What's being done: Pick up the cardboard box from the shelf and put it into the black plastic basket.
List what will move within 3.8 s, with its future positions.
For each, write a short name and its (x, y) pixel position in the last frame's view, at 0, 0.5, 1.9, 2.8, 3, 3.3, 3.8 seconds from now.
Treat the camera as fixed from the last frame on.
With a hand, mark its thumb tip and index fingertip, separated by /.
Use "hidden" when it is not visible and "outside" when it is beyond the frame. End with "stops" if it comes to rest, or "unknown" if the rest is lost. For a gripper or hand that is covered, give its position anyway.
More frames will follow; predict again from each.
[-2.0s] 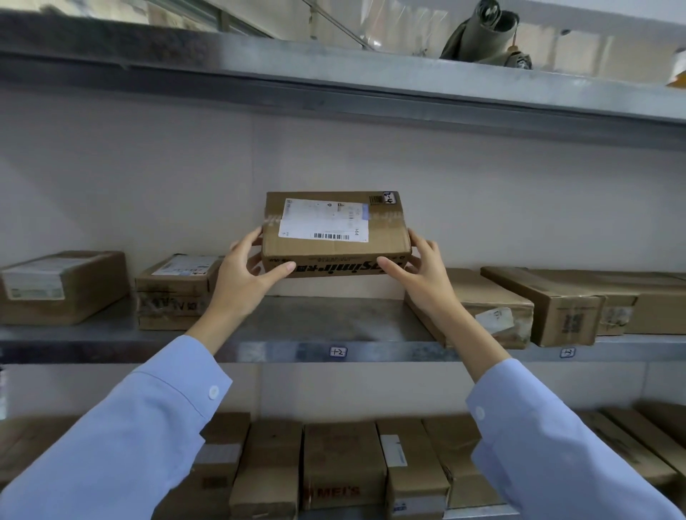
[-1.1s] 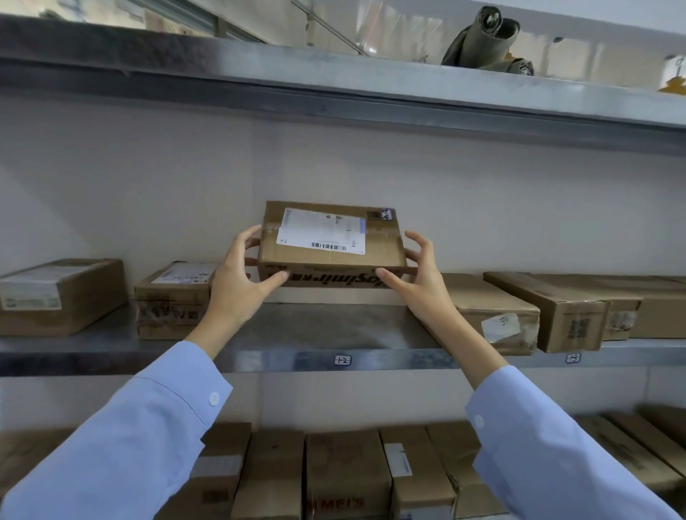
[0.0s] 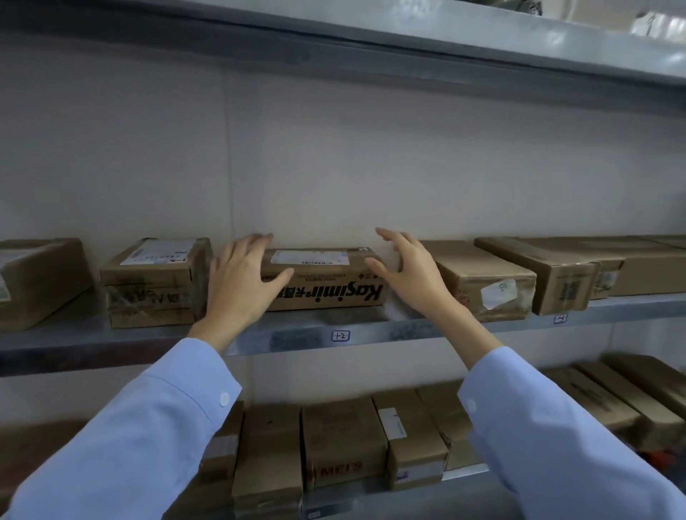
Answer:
wide cardboard box with blue note: (482, 279) (482, 279) (508, 284) (526, 218) (516, 218) (512, 224) (528, 219)
left hand: (290, 265)/(270, 230) (399, 273)/(377, 230) (456, 311)/(440, 271) (461, 276)/(441, 220) (456, 272)/(425, 210) (461, 268)/(424, 206) (466, 250)/(440, 198)
right hand: (368, 256)/(379, 224) (454, 267)/(467, 222) (496, 306)/(492, 267) (507, 270)/(520, 220) (499, 272)/(521, 208) (497, 263)/(519, 209) (505, 254)/(508, 222)

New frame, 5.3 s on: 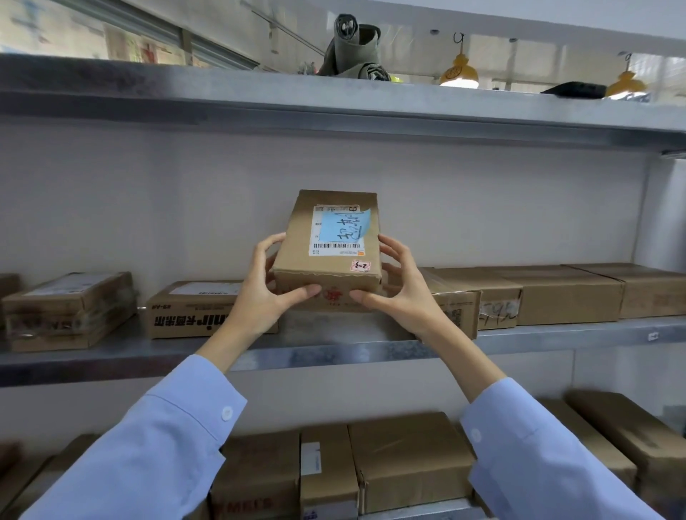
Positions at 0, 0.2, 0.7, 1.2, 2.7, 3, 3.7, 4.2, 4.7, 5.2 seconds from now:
wide cardboard box with blue note: (331, 247) (326, 253) (330, 273) (350, 271) (375, 338) (458, 469) hidden hidden hidden hidden
left hand: (318, 288)/(288, 236) (303, 293)/(284, 243) (292, 317)/(282, 259) (295, 300)/(274, 258) (333, 414)/(286, 321) outside/(353, 415) unknown
right hand: (350, 294)/(377, 236) (366, 298)/(374, 247) (374, 295)/(402, 230) (395, 285)/(421, 231) (413, 409)/(471, 326) outside/(586, 473) unknown

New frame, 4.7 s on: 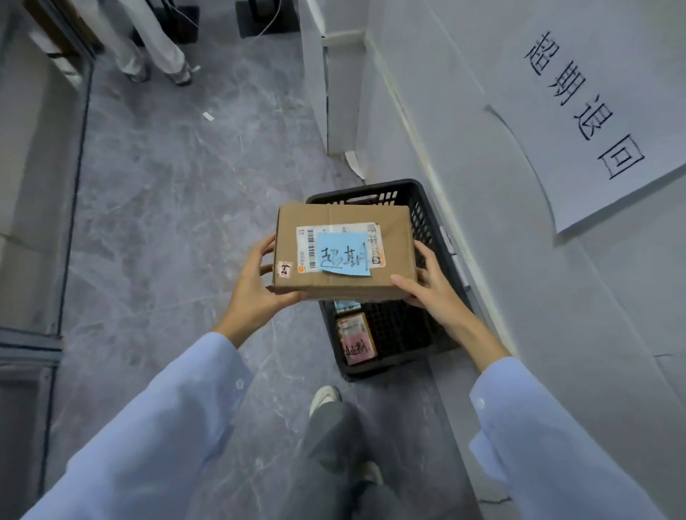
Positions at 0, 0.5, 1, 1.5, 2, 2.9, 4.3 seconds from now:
wide cardboard box with blue note: (344, 251) (376, 251) (383, 255) (372, 252) (368, 239) hidden hidden
left hand: (309, 290)/(281, 233) (332, 254)/(324, 223) (328, 248)/(323, 221) (319, 242)/(313, 216) (318, 226)/(303, 201) outside unknown
right hand: (389, 277)/(410, 237) (397, 275)/(419, 265) (378, 271)/(403, 284) (364, 278)/(383, 282) (365, 245)/(376, 233) (6, 233)/outside unknown

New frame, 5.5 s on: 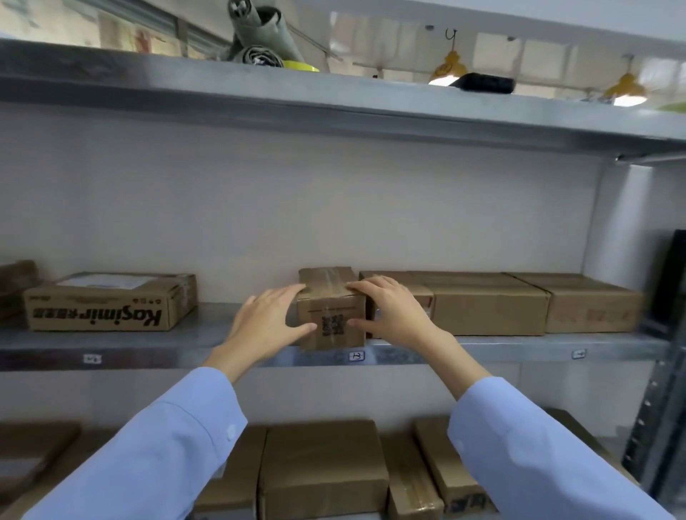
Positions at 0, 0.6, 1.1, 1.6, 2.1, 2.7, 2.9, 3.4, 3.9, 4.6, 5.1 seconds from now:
narrow cardboard box with QR code and blue note: (330, 308) (311, 308) (314, 285) (320, 267) (319, 264) (314, 264) (315, 259) (306, 251) (310, 259) (290, 297) (266, 268)
left hand: (318, 318)/(305, 276) (295, 326)/(287, 288) (309, 299)/(293, 266) (306, 296)/(292, 256) (303, 302)/(273, 239) (300, 292)/(279, 248) (299, 282)/(270, 241) (292, 293)/(270, 242) (284, 299)/(273, 248) (253, 307)/(229, 244) (232, 292)/(206, 251)
right hand: (347, 320)/(348, 282) (324, 318)/(330, 283) (328, 293)/(341, 270) (333, 301)/(354, 251) (327, 300)/(362, 238) (321, 291)/(347, 258) (321, 286)/(351, 245) (319, 299)/(344, 250) (320, 298)/(350, 243) (332, 323)/(339, 268) (333, 280)/(341, 250)

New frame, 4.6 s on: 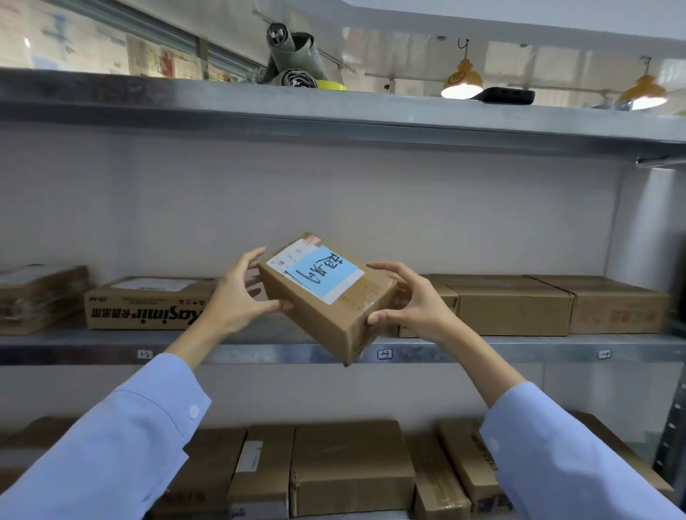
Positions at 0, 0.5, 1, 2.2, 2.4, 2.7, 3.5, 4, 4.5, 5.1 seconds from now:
narrow cardboard box with QR code and blue note: (327, 296) (305, 270) (317, 267) (321, 269) (319, 260) (320, 255) (331, 309) (446, 495) hidden hidden
left hand: (294, 305)/(268, 249) (273, 292)/(249, 255) (269, 292)/(256, 251) (293, 322)/(278, 268) (298, 318)/(281, 261) (308, 313)/(283, 261) (320, 375)/(291, 311) outside/(388, 447) unknown
right hand: (366, 320)/(370, 269) (367, 280)/(373, 253) (346, 298)/(374, 238) (345, 301)/(374, 251) (337, 314)/(361, 251) (329, 330)/(358, 243) (340, 379)/(367, 302) outside/(506, 470) unknown

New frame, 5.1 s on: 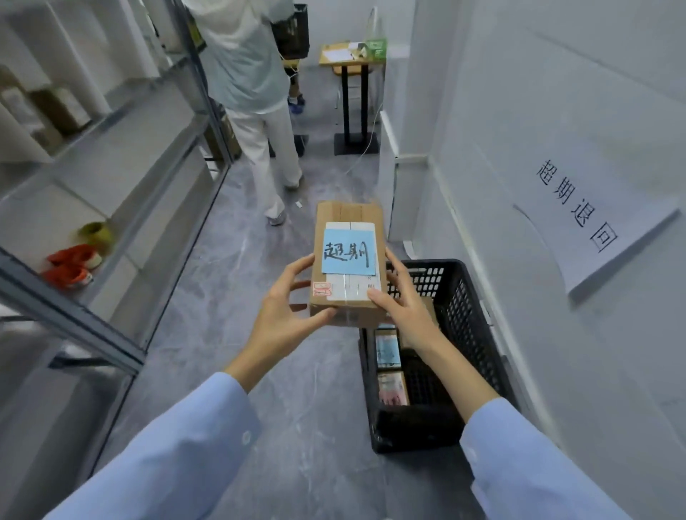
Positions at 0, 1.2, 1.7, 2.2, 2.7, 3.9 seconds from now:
narrow cardboard box with QR code and blue note: (348, 261) (426, 364) (424, 372) (426, 361) hidden hidden
left hand: (339, 306)/(318, 252) (406, 342)/(395, 315) (399, 337)/(388, 312) (366, 312)/(351, 285) (167, 286)/(124, 249) unknown
right hand: (365, 287)/(383, 247) (432, 376)/(437, 356) (433, 385)/(437, 368) (400, 327)/(406, 306) (233, 278)/(234, 241) unknown

